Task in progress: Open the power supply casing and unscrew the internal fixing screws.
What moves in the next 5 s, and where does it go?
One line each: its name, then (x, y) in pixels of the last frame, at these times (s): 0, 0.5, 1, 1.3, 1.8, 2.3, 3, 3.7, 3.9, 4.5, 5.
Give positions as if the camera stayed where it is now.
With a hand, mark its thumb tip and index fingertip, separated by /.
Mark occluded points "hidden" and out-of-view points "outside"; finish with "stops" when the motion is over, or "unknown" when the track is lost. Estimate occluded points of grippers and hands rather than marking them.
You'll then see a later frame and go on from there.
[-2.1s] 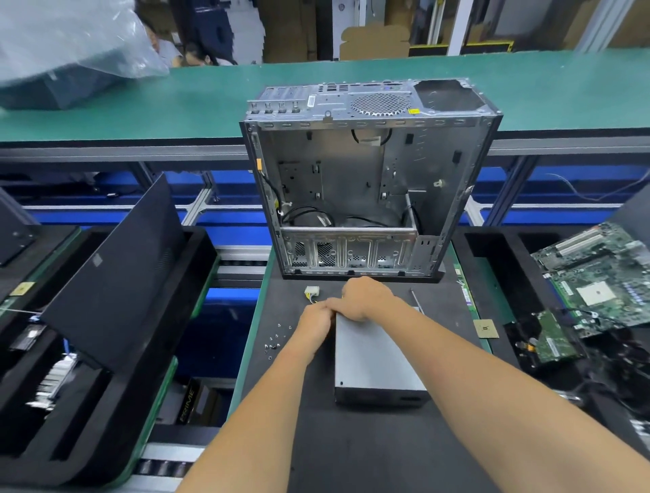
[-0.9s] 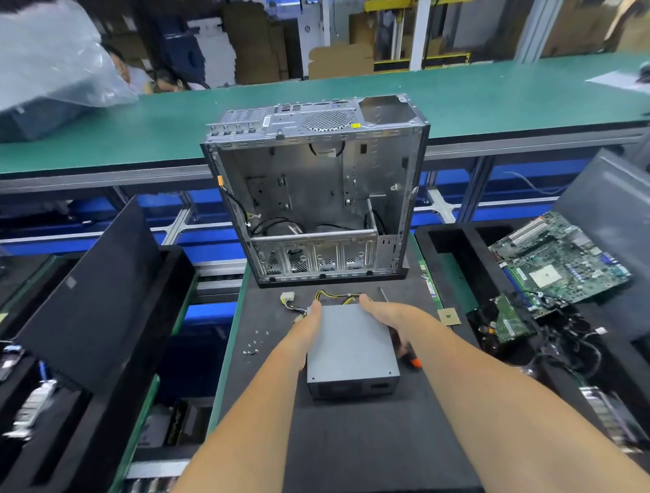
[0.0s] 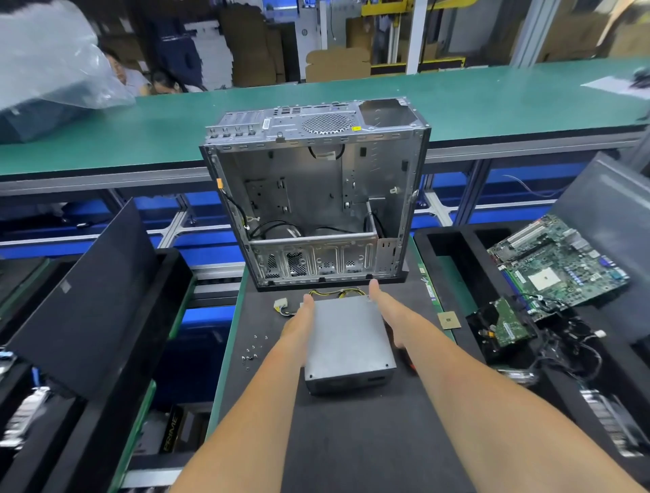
left hand: (309, 292)/(311, 315) (304, 305)/(320, 315) (311, 313)/(314, 321) (317, 315)/(314, 320) (315, 317)/(316, 320) (325, 302)/(313, 302) (338, 297)/(345, 304) (337, 298)/(343, 304) (334, 299)/(342, 306) (356, 327)/(341, 311) (354, 329)/(335, 316)
right hand: (371, 276)/(381, 301) (373, 297)/(368, 312) (370, 300)/(371, 311) (374, 307)/(367, 320) (375, 305)/(371, 309) (372, 307)/(369, 317) (378, 305)/(374, 313) (357, 315)/(372, 310) (358, 315)/(373, 307) (352, 320)/(367, 306) (365, 299)/(361, 303)

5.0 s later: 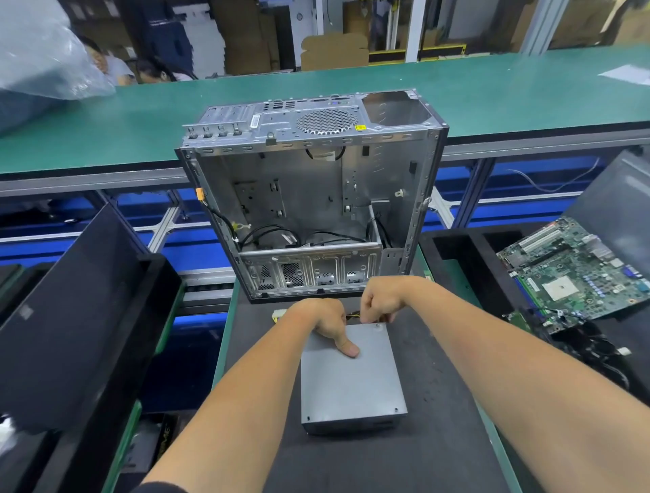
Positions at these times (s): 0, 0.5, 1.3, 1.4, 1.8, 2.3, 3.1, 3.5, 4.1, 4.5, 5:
grey metal power supply cover: (351, 372) (352, 373) (353, 377) (353, 377) (353, 378) (352, 375) (362, 383) (364, 382) (351, 377) (353, 377) (357, 377)
power supply base with circuit board and wires: (352, 424) (353, 425) (354, 428) (354, 428) (354, 428) (354, 428) (357, 448) stops
left hand: (358, 353)/(336, 336) (360, 352)/(341, 335) (362, 353)/(343, 335) (364, 354)/(345, 336) (361, 353)/(344, 334) (363, 354)/(347, 328) (354, 427)/(371, 364) (355, 420)/(363, 376) (309, 330)/(307, 351) (322, 326)/(319, 343) (319, 323)/(308, 339)
right hand: (369, 317)/(365, 322) (360, 322)/(364, 320) (364, 325)/(367, 324) (366, 326)/(368, 325) (370, 323)/(373, 325) (357, 315)/(365, 314) (368, 329)/(358, 334) (369, 335)/(369, 336) (384, 310)/(386, 321) (368, 315)/(377, 337) (368, 334)/(370, 340)

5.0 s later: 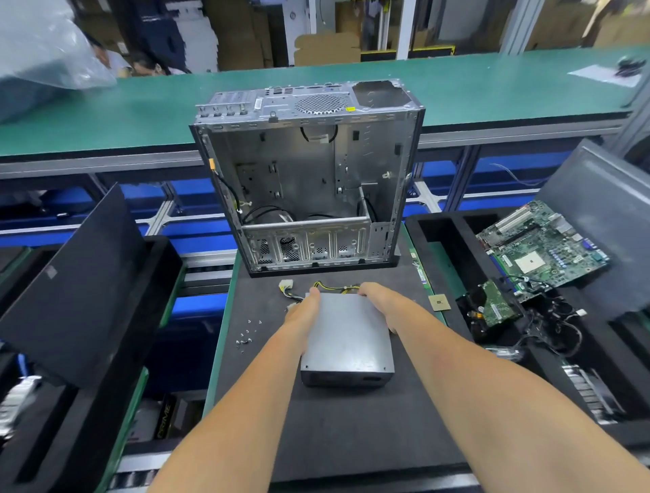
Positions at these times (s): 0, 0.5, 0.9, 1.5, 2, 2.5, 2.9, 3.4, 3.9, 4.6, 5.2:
grey metal power supply cover: (347, 333) (341, 339) (343, 341) (343, 342) (344, 346) (346, 345) (347, 355) (346, 358) (348, 359) (349, 356) (353, 349)
power supply base with circuit board and wires: (347, 378) (344, 383) (343, 380) (343, 382) (345, 387) (349, 387) (353, 391) (352, 394) (350, 402) (352, 402) (355, 396)
left hand: (314, 286)/(304, 304) (302, 307)/(301, 309) (302, 311)/(307, 309) (306, 310)/(309, 309) (306, 314)/(302, 312) (304, 311)/(308, 319) (304, 325)/(307, 324) (305, 326)/(306, 328) (294, 339)/(305, 337) (295, 344)/(303, 345) (299, 322)/(306, 323)
right hand: (357, 294)/(359, 303) (371, 294)/(369, 293) (365, 302)/(364, 308) (363, 307)/(361, 309) (373, 305)/(370, 307) (376, 285)/(377, 288) (293, 335)/(318, 316) (297, 329)/(313, 316) (296, 304)/(310, 314) (298, 301)/(314, 309) (296, 288)/(311, 301)

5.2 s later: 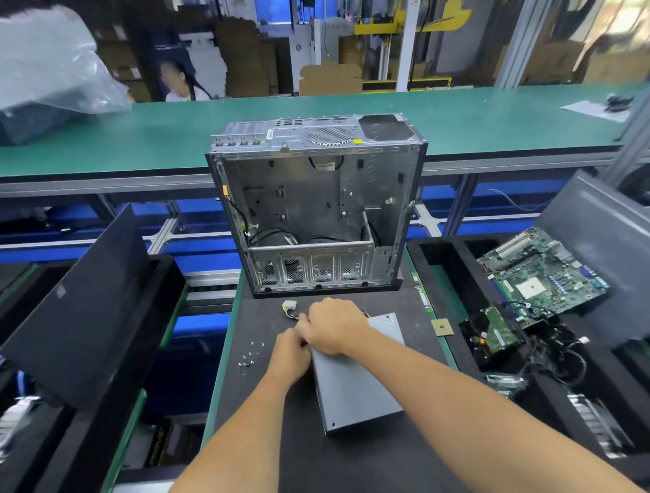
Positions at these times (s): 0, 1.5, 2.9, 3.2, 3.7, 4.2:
grey metal power supply cover: (357, 374) (261, 299) (251, 434) (248, 431) (252, 422) (261, 397)
power supply base with circuit board and wires: (361, 424) (363, 357) stops
left hand: (303, 345)/(310, 347) (273, 331)/(271, 338) (208, 409)/(207, 401) (208, 407)/(201, 401) (214, 396)/(206, 390) (276, 301)/(278, 308)
right hand: (301, 312)/(316, 324) (263, 218)/(290, 234) (294, 376)/(289, 380) (287, 373)/(284, 378) (292, 368)/(290, 372) (303, 306)/(306, 314)

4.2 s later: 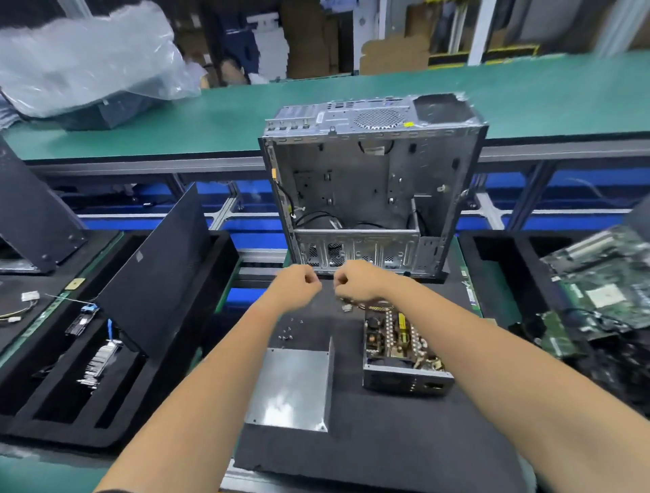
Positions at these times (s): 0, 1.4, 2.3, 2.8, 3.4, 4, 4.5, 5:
power supply base with circuit board and wires: (404, 351) (418, 342) (420, 349) (414, 342) stops
orange and black screwdriver: hidden (523, 341) (507, 342) (511, 278) (409, 273) (367, 271) (377, 274) (376, 275)
left hand: (315, 282)/(316, 289) (441, 301)/(432, 307) (452, 286)/(452, 296) (439, 270)/(438, 254) (345, 287)/(352, 299) (360, 309)/(366, 312) (369, 315)/(369, 317) (366, 320)/(367, 319)
right hand: (341, 290)/(343, 297) (483, 276)/(491, 281) (485, 304)/(485, 309) (490, 275)/(488, 282) (391, 279)/(407, 276) (362, 264)/(379, 262) (374, 271)/(387, 266) (373, 269)/(384, 271)

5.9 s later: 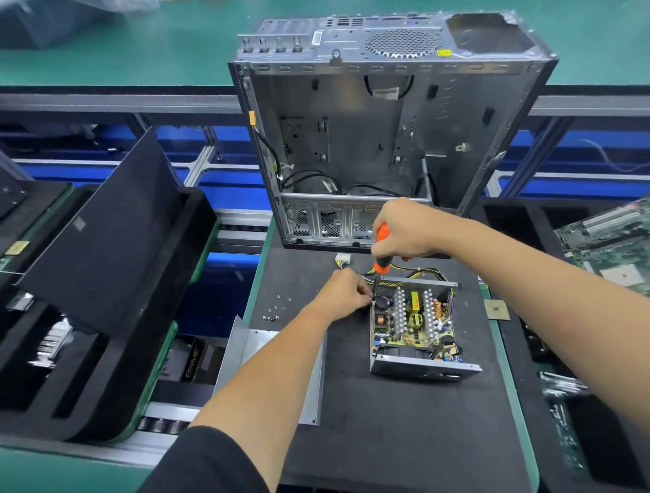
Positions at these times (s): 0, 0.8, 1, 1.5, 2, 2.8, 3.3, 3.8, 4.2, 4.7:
left hand: (366, 297)/(369, 297) (383, 282)/(385, 273) (382, 280)/(381, 276) (381, 280)/(382, 268) (385, 279)/(388, 269) stops
right hand: (379, 251)/(390, 254) (370, 251)/(386, 255) (372, 252)/(387, 256) (383, 257)/(377, 256) stops

